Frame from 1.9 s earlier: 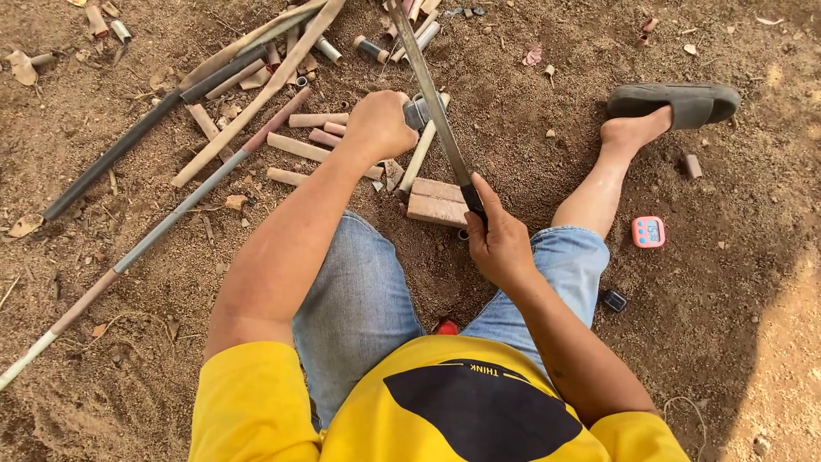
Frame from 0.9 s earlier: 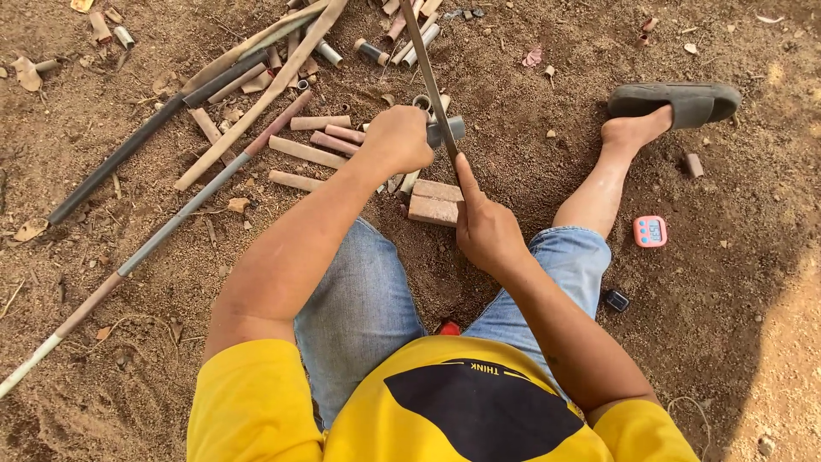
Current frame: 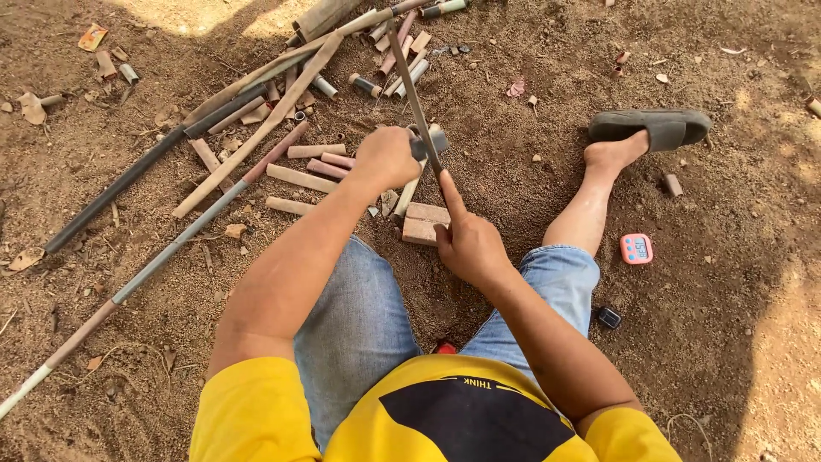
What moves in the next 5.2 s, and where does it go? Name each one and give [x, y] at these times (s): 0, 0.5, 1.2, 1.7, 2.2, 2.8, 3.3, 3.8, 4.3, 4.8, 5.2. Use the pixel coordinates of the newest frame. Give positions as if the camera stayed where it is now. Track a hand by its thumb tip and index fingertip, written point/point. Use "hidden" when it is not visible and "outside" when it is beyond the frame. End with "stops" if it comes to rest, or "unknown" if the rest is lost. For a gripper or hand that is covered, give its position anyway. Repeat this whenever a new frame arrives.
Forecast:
long knife with black handle: [421, 122] [409, 143] [407, 139] [416, 120] [407, 145] [408, 149] [409, 153] [408, 146] [410, 146] [413, 136] [413, 137]
small gray sharpening stone: [425, 142] [401, 130] [399, 127] [420, 138] [394, 122] [397, 128] [393, 121] [399, 131] [398, 127] [416, 152] [407, 131]
left hand: [400, 163]/[404, 157] [392, 163]/[391, 153] [386, 153]/[384, 147] [399, 161]/[400, 155] [387, 146]/[380, 141] [389, 152]/[383, 147] [388, 141]/[381, 145] [387, 155]/[382, 152] [383, 156]/[381, 157] [392, 166]/[393, 164] [388, 162]/[392, 163]
right hand: [444, 229]/[448, 173] [439, 244]/[438, 187] [438, 245]/[438, 186] [445, 230]/[447, 174] [442, 247]/[441, 191] [444, 250]/[445, 196] [445, 255]/[447, 202] [445, 255]/[447, 198] [443, 254]/[447, 199] [441, 242]/[446, 186] [440, 247]/[446, 191]

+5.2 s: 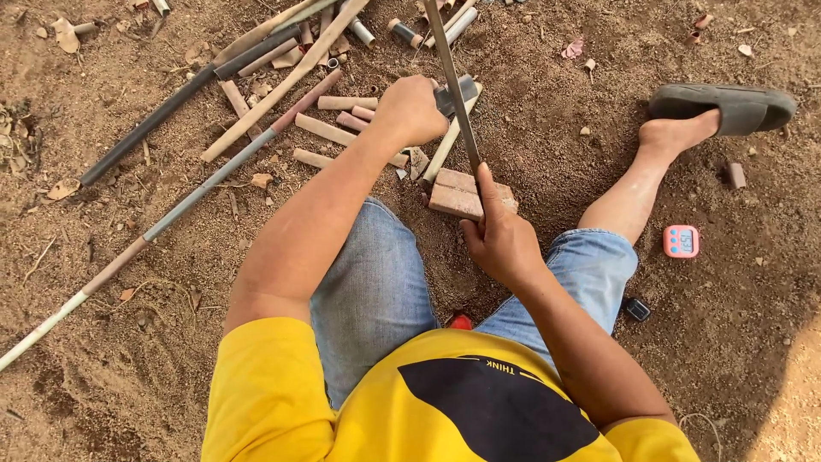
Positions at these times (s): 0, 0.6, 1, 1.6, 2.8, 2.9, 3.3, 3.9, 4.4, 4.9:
small gray sharpening stone: [453, 95] [475, 139] [453, 91] [468, 105] [453, 98] [454, 100] [459, 107] [471, 112] [457, 88] [452, 86]
left hand: [428, 128]/[433, 130] [440, 144]/[437, 142] [434, 120]/[429, 123] [445, 125]/[442, 125] [430, 124]/[434, 118] [430, 125]/[434, 117] [438, 135]/[438, 129] [440, 132]/[445, 126] [437, 118]/[438, 111] [436, 110]/[434, 100]
right hand: [474, 224]/[488, 165] [474, 206]/[492, 141] [473, 219]/[487, 158] [475, 214]/[497, 151] [470, 223]/[489, 161] [468, 226]/[487, 163] [473, 230]/[493, 168] [472, 220]/[496, 157] [479, 217]/[505, 164] [487, 208]/[490, 173]

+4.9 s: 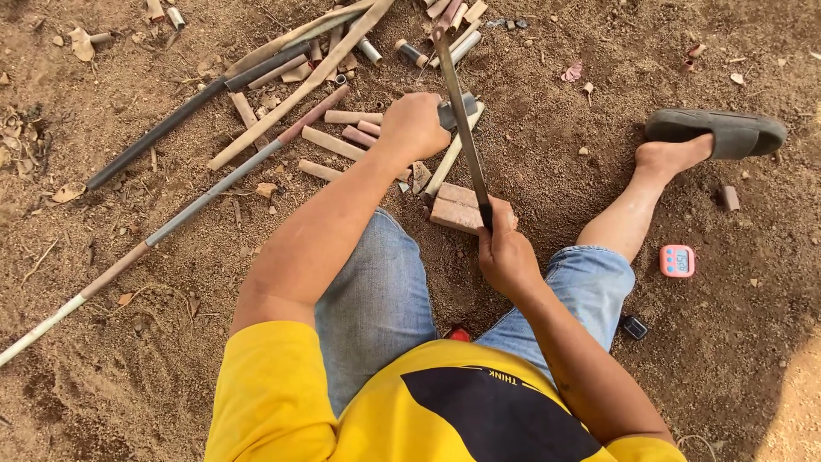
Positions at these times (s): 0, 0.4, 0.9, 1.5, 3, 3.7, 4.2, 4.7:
long knife with black handle: [463, 128] [465, 122] [470, 122] [479, 104] [481, 112] [497, 138] [486, 144] [481, 139]
small gray sharpening stone: [454, 110] [459, 109] [467, 127] [483, 146] [470, 158] [465, 130] [479, 137] [480, 136]
left hand: [438, 132]/[436, 123] [439, 133]/[443, 126] [443, 151]/[449, 143] [455, 161]/[459, 155] [458, 173]/[442, 168] [460, 154]/[454, 147] [459, 165]/[458, 159] [460, 166]/[457, 162]
right hand: [485, 226]/[488, 193] [488, 222]/[492, 192] [489, 218]/[493, 191] [492, 211]/[497, 183] [496, 216]/[501, 187] [503, 236]/[510, 215] [506, 235]/[484, 231] [511, 227]/[481, 236]

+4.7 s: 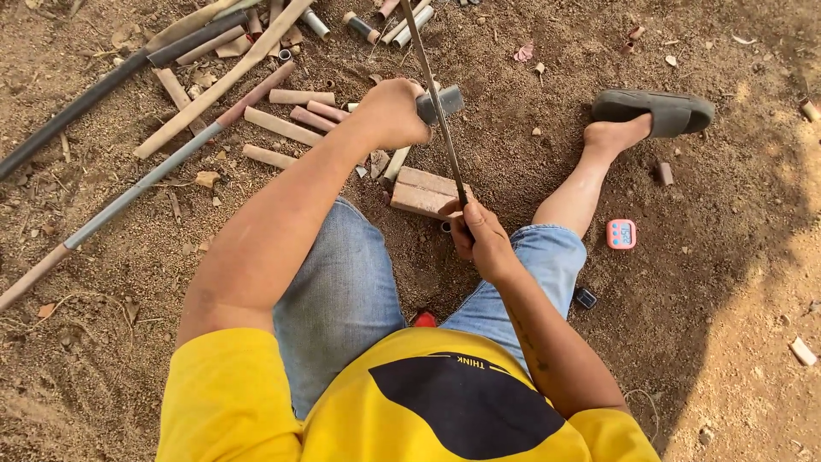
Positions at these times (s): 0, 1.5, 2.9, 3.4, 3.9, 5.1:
long knife with black handle: [439, 108] [433, 115] [426, 114] [432, 101] [450, 72] [431, 88]
small gray sharpening stone: [437, 104] [425, 94] [417, 91] [420, 80] [457, 119] [425, 71]
left hand: [417, 137]/[414, 133] [409, 123]/[401, 118] [400, 123]/[397, 118] [406, 119]/[398, 114] [422, 132]/[420, 131] [408, 105]/[406, 99]
right hand: [471, 201]/[441, 211] [471, 214]/[452, 237] [465, 188]/[444, 213] [468, 181]/[447, 206] [473, 169]/[452, 192] [465, 187]/[443, 210]

